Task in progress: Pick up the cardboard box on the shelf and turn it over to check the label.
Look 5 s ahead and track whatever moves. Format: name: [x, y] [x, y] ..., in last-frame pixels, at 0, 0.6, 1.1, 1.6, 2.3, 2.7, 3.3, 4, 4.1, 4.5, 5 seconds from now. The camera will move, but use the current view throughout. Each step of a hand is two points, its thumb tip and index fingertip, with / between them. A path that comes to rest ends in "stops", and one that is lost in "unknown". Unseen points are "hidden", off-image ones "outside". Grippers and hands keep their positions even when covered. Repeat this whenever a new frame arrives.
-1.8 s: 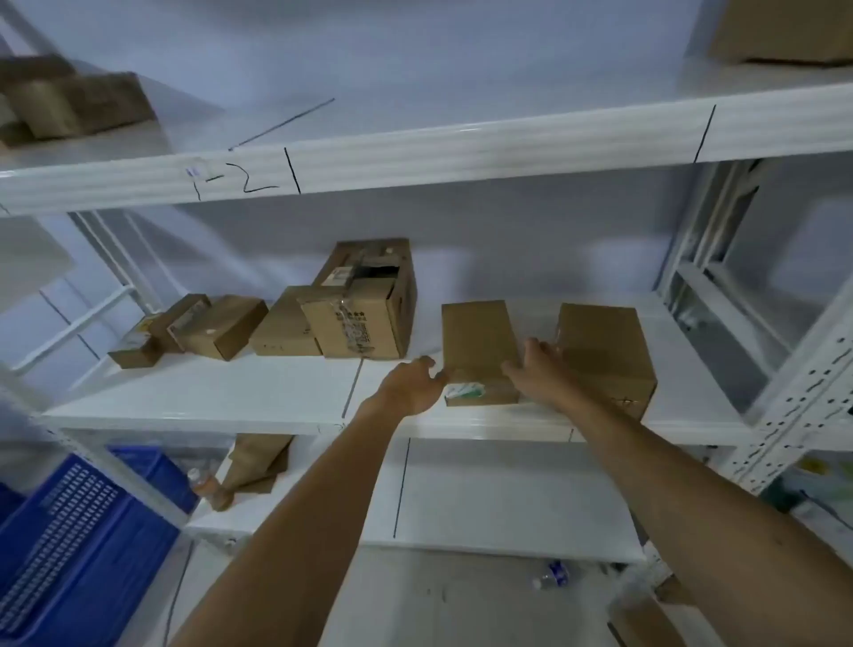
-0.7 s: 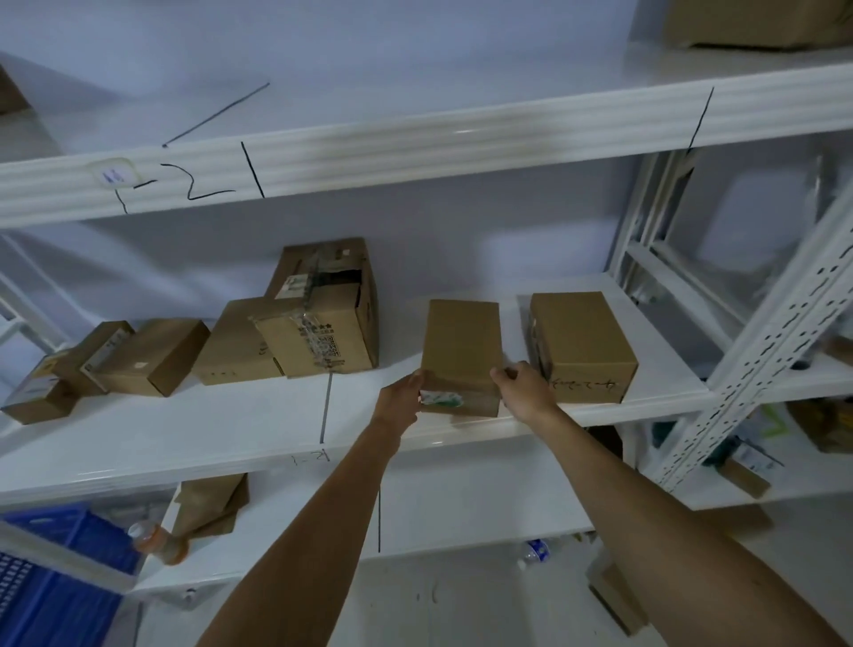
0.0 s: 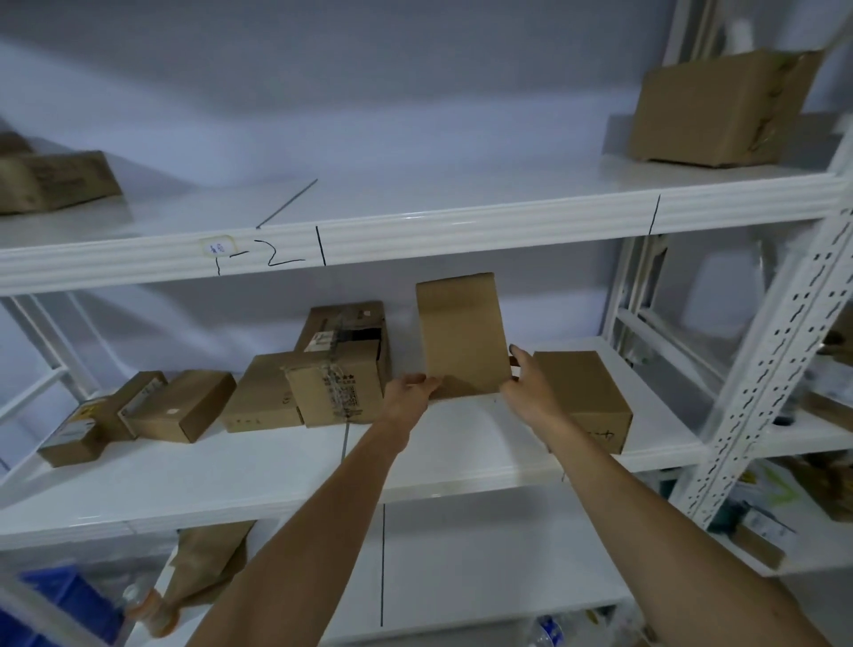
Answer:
cardboard box with green and white tape: [462, 336] [459, 372] [466, 358] [461, 362] [452, 368] [461, 363] [472, 362] [462, 360] [461, 360] [465, 363] [472, 359]
left hand: [441, 381]/[440, 387] [432, 405]/[432, 394] [440, 376]/[423, 386] [451, 387]/[436, 378] [458, 401]/[424, 393] [486, 424]/[412, 375] [435, 396]/[428, 394] [436, 417]/[425, 395] [435, 417]/[424, 395] [484, 421]/[418, 391] [466, 413]/[426, 391]
right hand: [504, 381]/[508, 346] [483, 412]/[497, 384] [494, 389]/[503, 382] [473, 385]/[498, 379] [484, 392]/[494, 388] [456, 409]/[490, 386] [490, 393]/[501, 373] [507, 383]/[497, 374] [507, 382]/[496, 374] [524, 382]/[490, 386] [525, 376]/[504, 379]

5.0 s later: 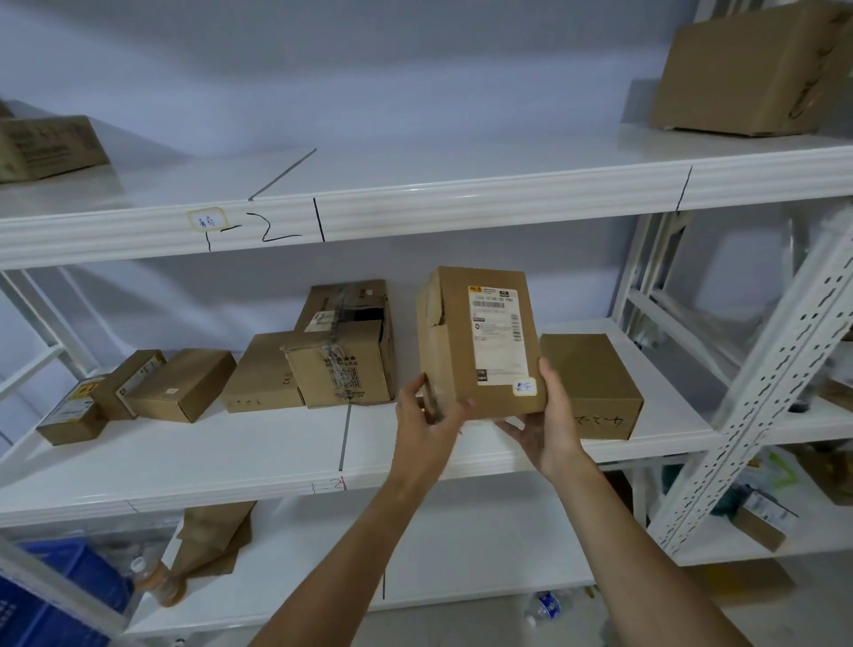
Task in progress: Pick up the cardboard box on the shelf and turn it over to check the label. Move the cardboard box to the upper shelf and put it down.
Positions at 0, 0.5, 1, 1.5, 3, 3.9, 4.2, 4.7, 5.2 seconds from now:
cardboard box with green and white tape: [480, 343] [437, 350] [457, 345] [472, 358] [460, 357] [427, 350] [395, 361] [224, 394] outside
left hand: [472, 400]/[430, 375] [394, 386]/[421, 382] [404, 369]/[417, 368] [402, 394]/[412, 378] [397, 388]/[419, 381] [367, 371]/[399, 376] [334, 384]/[376, 392] [153, 437]/[201, 426] outside
right hand: [535, 361]/[512, 363] [459, 388]/[485, 351] [511, 373]/[507, 352] [538, 400]/[523, 366] [519, 394]/[504, 369] [473, 378]/[469, 352] [447, 395]/[447, 362] [302, 429]/[287, 391] [82, 447]/[50, 412]

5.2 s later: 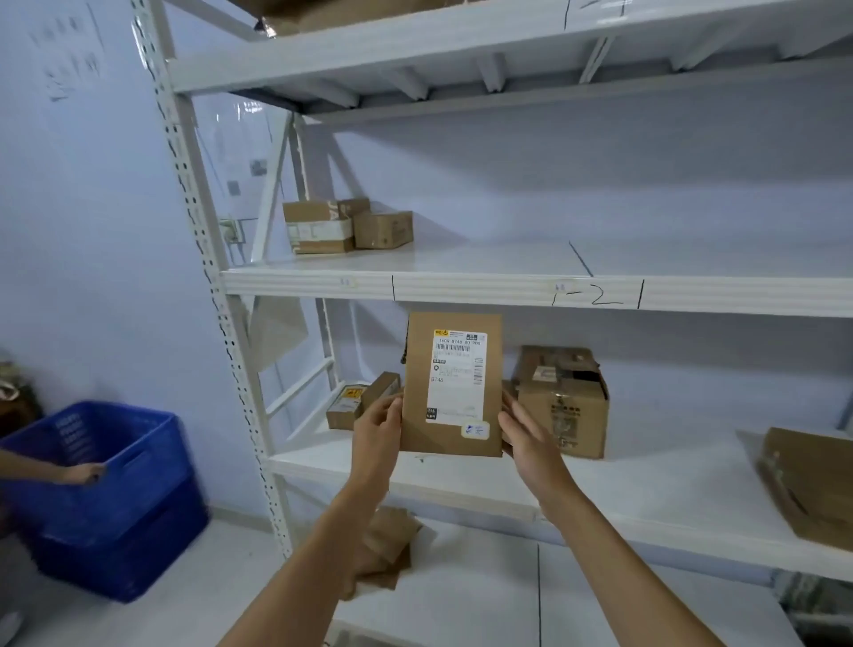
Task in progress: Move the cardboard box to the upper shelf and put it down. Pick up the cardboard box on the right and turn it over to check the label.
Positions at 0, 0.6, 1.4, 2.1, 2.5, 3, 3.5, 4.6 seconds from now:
cardboard box with green and white tape: [453, 383] [429, 376] [418, 244] [385, 243] stops
left hand: [399, 401]/[416, 395] [340, 386]/[351, 390] [308, 248]/[320, 251] [327, 235]/[316, 216] [331, 248]/[318, 222] [308, 267]/[306, 260] [423, 293]/[432, 301] [751, 445]/[749, 453]
right hand: [498, 414]/[493, 388] [428, 398]/[431, 372] [396, 253]/[408, 263] [375, 231]/[388, 211] [385, 240]/[395, 224] [387, 252]/[403, 234] [462, 291]/[475, 272] outside/[831, 477]

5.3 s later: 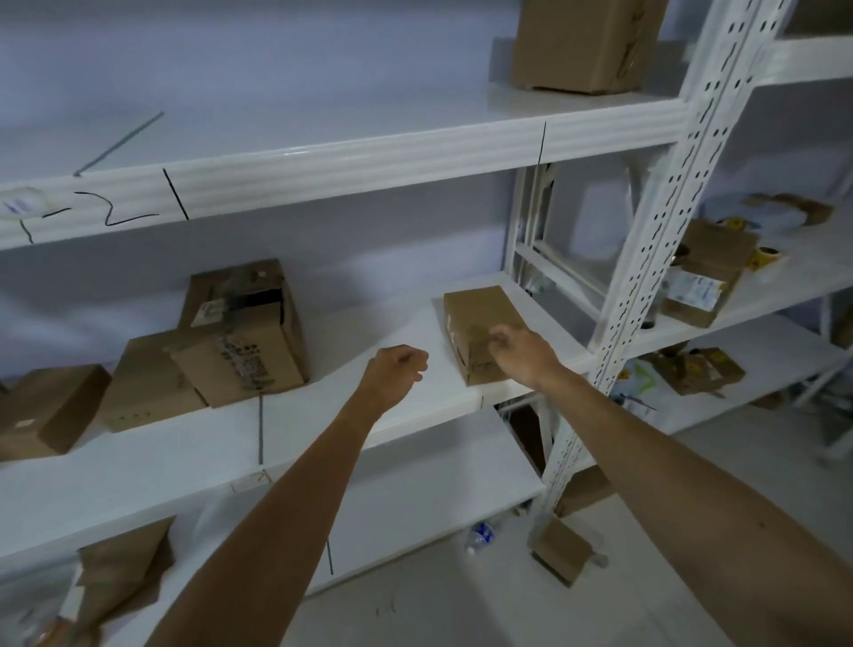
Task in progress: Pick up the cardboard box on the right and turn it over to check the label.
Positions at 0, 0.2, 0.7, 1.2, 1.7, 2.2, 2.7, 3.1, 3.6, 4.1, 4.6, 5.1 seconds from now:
cardboard box with handwritten numbers and clear tape: [485, 331] [485, 331] [485, 331] [484, 335] [444, 359] [422, 347] [416, 304] [412, 310] [408, 311] [429, 301] [444, 307] [425, 316]
left hand: [422, 356]/[427, 364] [433, 357]/[435, 364] [455, 360]/[459, 351] [475, 347]/[470, 345] [431, 369]/[428, 366] [403, 357]/[402, 355] [394, 336]/[387, 325] [399, 337]/[383, 331] [393, 341]/[382, 334] [408, 332]/[417, 323] [415, 349]/[432, 333] [421, 340]/[421, 348]
right hand: [492, 342]/[489, 331] [499, 335]/[495, 324] [516, 323]/[518, 301] [524, 332]/[519, 334] [489, 353]/[480, 359] [467, 341]/[458, 332] [472, 338]/[464, 301] [470, 354]/[460, 328] [452, 351]/[452, 317] [426, 341]/[477, 290] [446, 335]/[483, 308] [467, 322]/[450, 330]

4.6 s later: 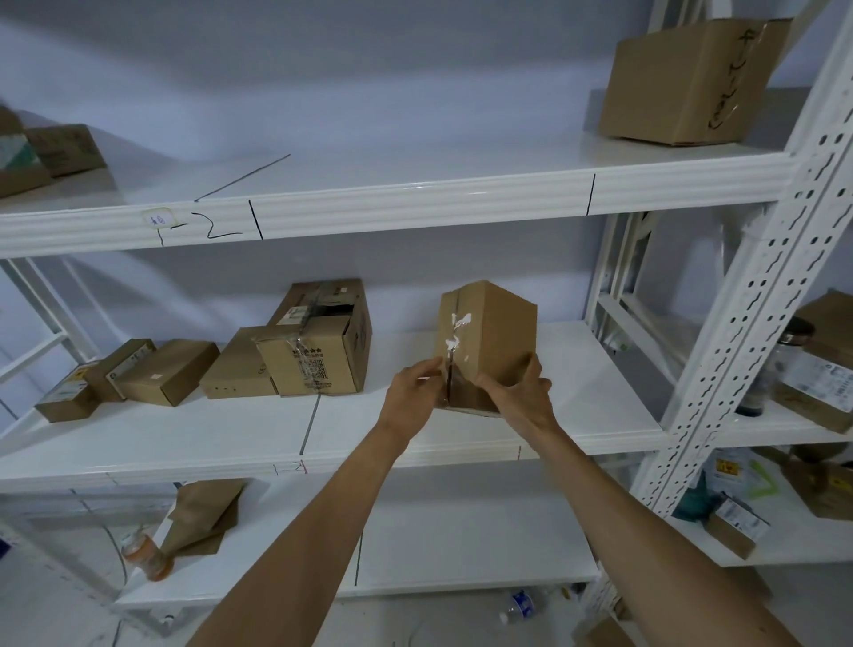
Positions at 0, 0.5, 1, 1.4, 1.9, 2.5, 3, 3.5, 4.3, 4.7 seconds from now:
cardboard box with handwritten numbers and clear tape: [485, 345] [464, 351] [452, 334] [467, 343] [454, 338] [462, 333] [471, 344] [484, 340] [448, 331] [457, 339]
left hand: [437, 380]/[457, 368] [443, 372]/[446, 381] [476, 379]/[402, 355] [443, 369]/[413, 364] [423, 366]/[422, 371] [429, 367]/[421, 351] [474, 385]/[429, 363] [476, 380]/[445, 361] [402, 375]/[418, 377] [407, 372]/[425, 377]
right hand: [468, 372]/[524, 353] [489, 363]/[482, 369] [459, 360]/[483, 344] [483, 356]/[504, 357] [495, 343]/[483, 343] [505, 353]/[491, 342] [522, 377]/[504, 382] [532, 372]/[518, 372] [462, 390]/[483, 355] [492, 389]/[500, 360]

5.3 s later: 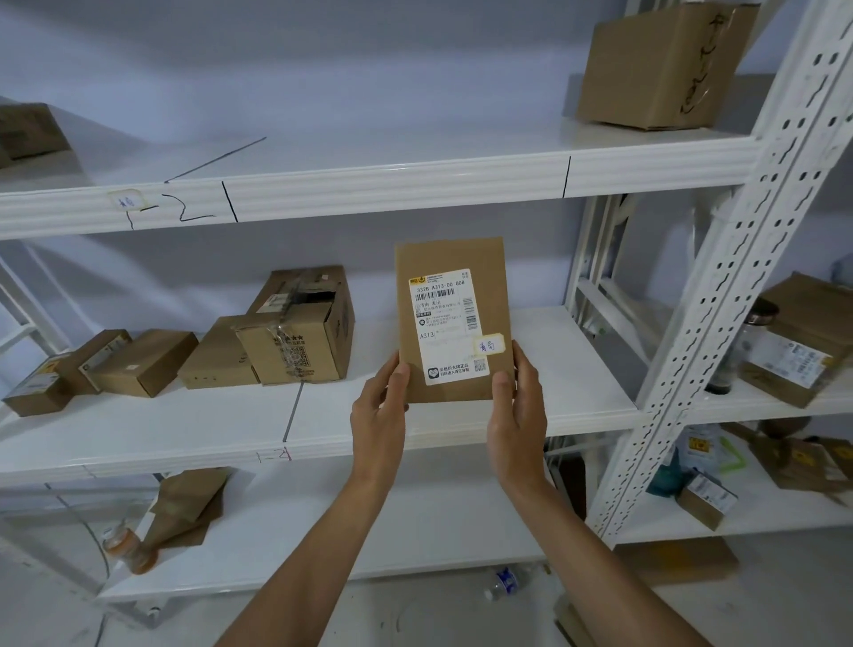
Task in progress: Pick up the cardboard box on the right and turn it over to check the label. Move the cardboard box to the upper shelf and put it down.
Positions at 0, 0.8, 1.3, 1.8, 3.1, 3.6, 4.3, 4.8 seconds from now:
cardboard box with handwritten numbers and clear tape: [454, 320] [450, 311] [446, 309] [434, 303] [372, 323] [244, 326] [35, 317] outside
left hand: [399, 368]/[402, 350] [395, 375]/[384, 348] [394, 372]/[386, 345] [392, 351]/[405, 337] [319, 373]/[335, 346] [169, 394]/[210, 360] outside outside
right hand: [503, 374]/[509, 341] [508, 378]/[515, 341] [506, 372]/[511, 339] [483, 342]/[479, 320] [417, 368]/[427, 341] [313, 378]/[320, 340] [84, 376]/[140, 330] outside

